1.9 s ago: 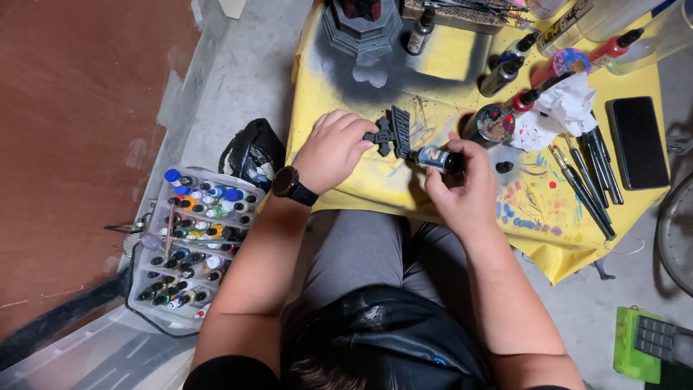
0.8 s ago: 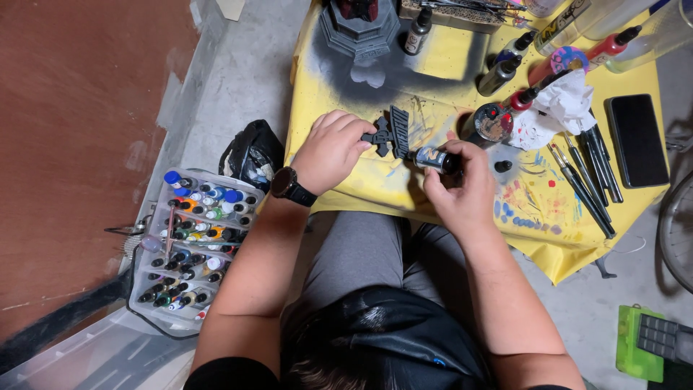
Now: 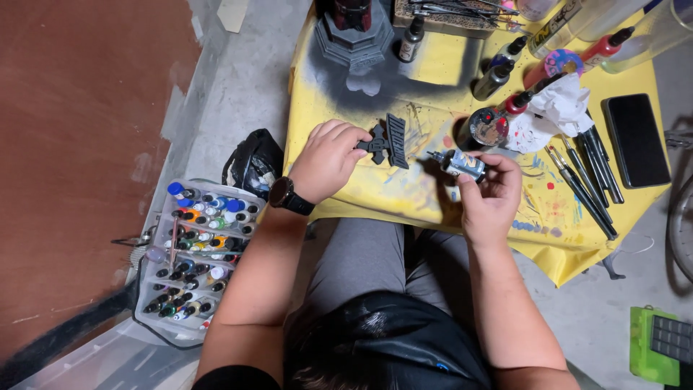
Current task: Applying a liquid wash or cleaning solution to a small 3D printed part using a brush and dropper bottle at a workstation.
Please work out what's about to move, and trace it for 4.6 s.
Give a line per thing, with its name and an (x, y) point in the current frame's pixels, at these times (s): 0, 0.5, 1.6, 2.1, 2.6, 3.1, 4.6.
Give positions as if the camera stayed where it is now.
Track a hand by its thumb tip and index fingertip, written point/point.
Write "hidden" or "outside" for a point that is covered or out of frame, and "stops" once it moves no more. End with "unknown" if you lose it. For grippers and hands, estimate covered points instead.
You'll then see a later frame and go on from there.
black dropper bottle with blue label: (461, 164) (454, 175) (383, 167) (363, 149) (361, 128) (405, 127) (374, 125)
thin dark paintbrush: hidden hidden (564, 196) (552, 223) (462, 179) (574, 175) (464, 169)
left hand: (363, 152)/(366, 142) (367, 148)/(374, 135) (395, 181)/(391, 158) (369, 159)/(368, 135) (370, 139)/(363, 112) (402, 139)/(405, 110) (365, 127)/(375, 111)
right hand: (462, 173)/(487, 159) (458, 190)/(476, 175) (563, 194)/(573, 192) (557, 216)/(553, 208) (456, 174)/(456, 163) (583, 171)/(567, 164) (454, 165)/(455, 162)

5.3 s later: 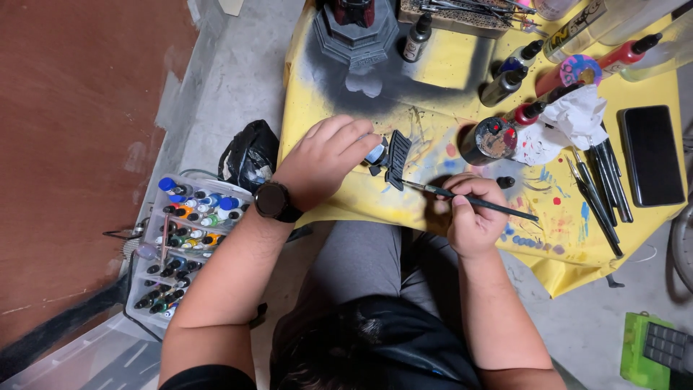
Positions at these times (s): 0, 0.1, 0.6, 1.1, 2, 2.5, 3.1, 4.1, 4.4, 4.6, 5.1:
black dropper bottle with blue label: (376, 153) (377, 156) (380, 163) (387, 166) (383, 153) (385, 152) stops
thin dark paintbrush: (468, 199) (467, 201) (460, 204) (457, 207) stops
left hand: (354, 144)/(375, 139) (357, 147)/(378, 143) (368, 154)/(383, 147) (377, 156)/(385, 153) (388, 157)/(390, 155) (389, 158)/(392, 155) (395, 160)/(397, 158) (390, 155)/(392, 155) stops
right hand: (455, 192)/(455, 195) (454, 192)/(454, 195) (446, 196)/(447, 197) (441, 198)/(442, 198) stops

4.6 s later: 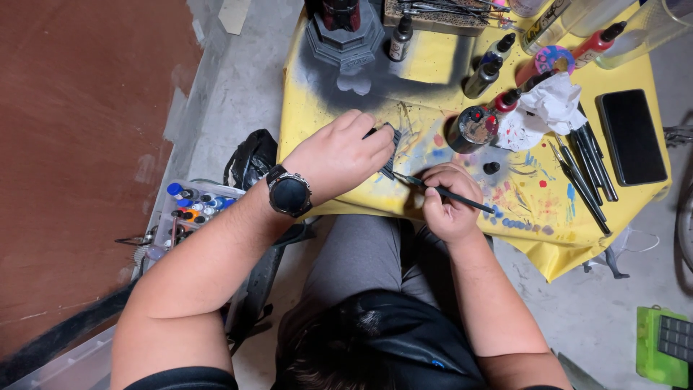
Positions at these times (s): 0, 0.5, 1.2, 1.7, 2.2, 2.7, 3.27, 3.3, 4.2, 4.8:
black dropper bottle with blue label: (375, 136) (372, 135) (415, 83) (453, 59) stops
thin dark paintbrush: (442, 192) (442, 192) (465, 196) (493, 216) (498, 220) (524, 220) (516, 231) (524, 232) (593, 260) (588, 258)
dark dropper bottle with pale label: (401, 39) (401, 39) (401, 39) (401, 39) (404, 39) (411, 70) (411, 48) (412, 47) (424, 53) (424, 53)
left hand: (377, 143)/(382, 142) (377, 144)/(380, 142) (415, 103)/(411, 72) (451, 80)/(447, 56) (400, 47)/(382, 15) (418, 76)/(429, 56) (420, 67)/(414, 36) (422, 64)/(416, 32) (537, 114)/(535, 115) (563, 76)/(561, 85)
right hand: (427, 183)/(428, 183) (429, 185)/(429, 184) (460, 189)/(452, 187) (491, 219)/(479, 206) (495, 223)/(485, 207) (521, 228)/(503, 208) (508, 243)/(486, 223) (514, 245)/(491, 225) (585, 274)/(564, 250) (577, 274)/(560, 251)

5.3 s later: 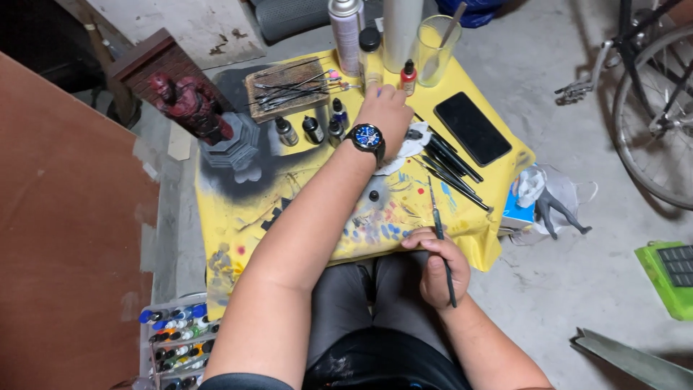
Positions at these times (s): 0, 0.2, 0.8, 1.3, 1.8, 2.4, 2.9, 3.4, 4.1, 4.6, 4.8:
thin dark paintbrush: (442, 241) (438, 240) (425, 242) (412, 239) (328, 251) (313, 244) (316, 247) (323, 244) (410, 194) (387, 244) (347, 229)
black dropper bottle with white label: (414, 134) (407, 121) (379, 98) (309, 211) (274, 287) (270, 278) (272, 276) (285, 281) (270, 271) (237, 245) (238, 238)
small black bottle cap: hidden hidden (393, 83) (349, 176) (306, 268) (303, 260) (307, 259) (314, 264) (350, 233) (373, 213) (382, 206)
left hand: (399, 124)/(403, 117) (404, 126)/(406, 107) (403, 113)/(391, 92) (324, 215)/(325, 184) (280, 297)/(275, 263) (284, 284)/(279, 258) (291, 283)/(286, 258) (304, 284)/(299, 260) (278, 274)/(283, 251) (254, 247)/(247, 228) (255, 241)/(246, 221)
right hand: (438, 258)/(420, 244) (435, 257)/(419, 244) (419, 259)/(410, 245) (397, 250)/(390, 237) (309, 266)/(322, 264) (300, 279)/(299, 255) (296, 274)/(306, 256) (310, 271)/(307, 262) (392, 214)/(390, 202) (382, 236)/(364, 218) (341, 228)/(338, 222)

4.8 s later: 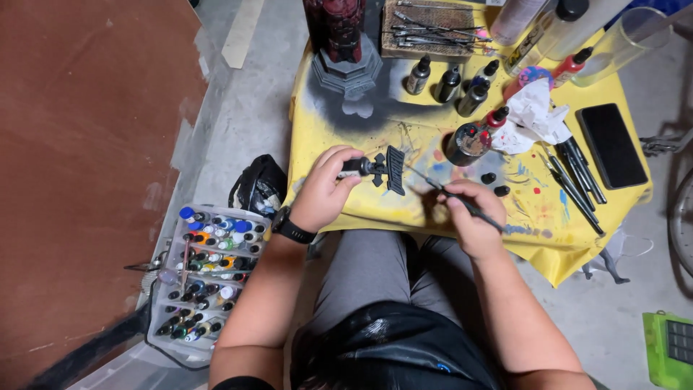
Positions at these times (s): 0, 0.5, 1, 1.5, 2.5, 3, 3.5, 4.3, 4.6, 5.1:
black dropper bottle with white label: (356, 168) (370, 170) (378, 172) (380, 173) (385, 174) (381, 170) (382, 160) stops
left hand: (359, 177)/(359, 154) (367, 176)/(375, 158) (371, 177)/(381, 162) (372, 175)/(381, 164) (372, 167)/(386, 164) (371, 171)/(382, 161) (383, 168)/(385, 147) stops
right hand: (450, 197)/(448, 189) (442, 195)/(440, 196) (437, 194)/(437, 196) (435, 194)/(435, 196) (435, 195)/(434, 197) (434, 195)/(434, 198) (435, 195)/(436, 197) (434, 191)/(433, 194) (437, 190)/(435, 192) (443, 189)/(442, 193)

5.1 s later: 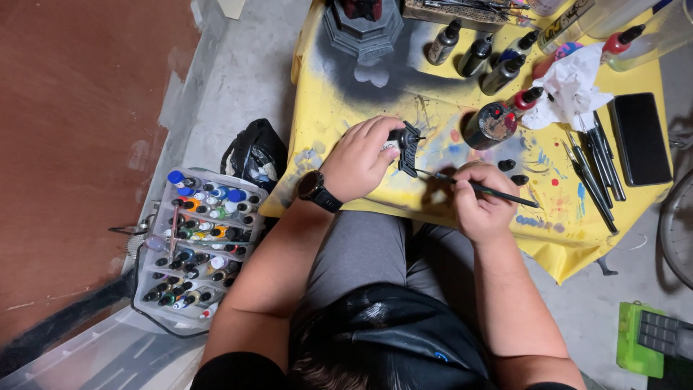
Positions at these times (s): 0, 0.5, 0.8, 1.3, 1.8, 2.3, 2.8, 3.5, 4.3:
thin dark paintbrush: (475, 187) (474, 181) (474, 180) (481, 177) (478, 179) (468, 178) (468, 174) (494, 178) (487, 179)
black dropper bottle with white label: (396, 139) (398, 139) (398, 139) (397, 140) (398, 139) (398, 139) (398, 139) (376, 118) (367, 108)
left hand: (394, 149)/(402, 126) (396, 150)/(403, 125) (395, 150)/(403, 126) (395, 149)/(404, 126) (396, 150)/(404, 126) (396, 149)/(403, 125) (396, 149)/(403, 125) (380, 129)/(381, 99) (395, 165)/(375, 133)
right hand: (460, 175)/(458, 180) (456, 169)/(452, 172) (455, 168)/(451, 171) (468, 165)/(460, 170) (459, 168)/(454, 173) (447, 167)/(443, 173) (443, 166)/(441, 171) (484, 168)/(475, 169) (470, 172)/(474, 166)

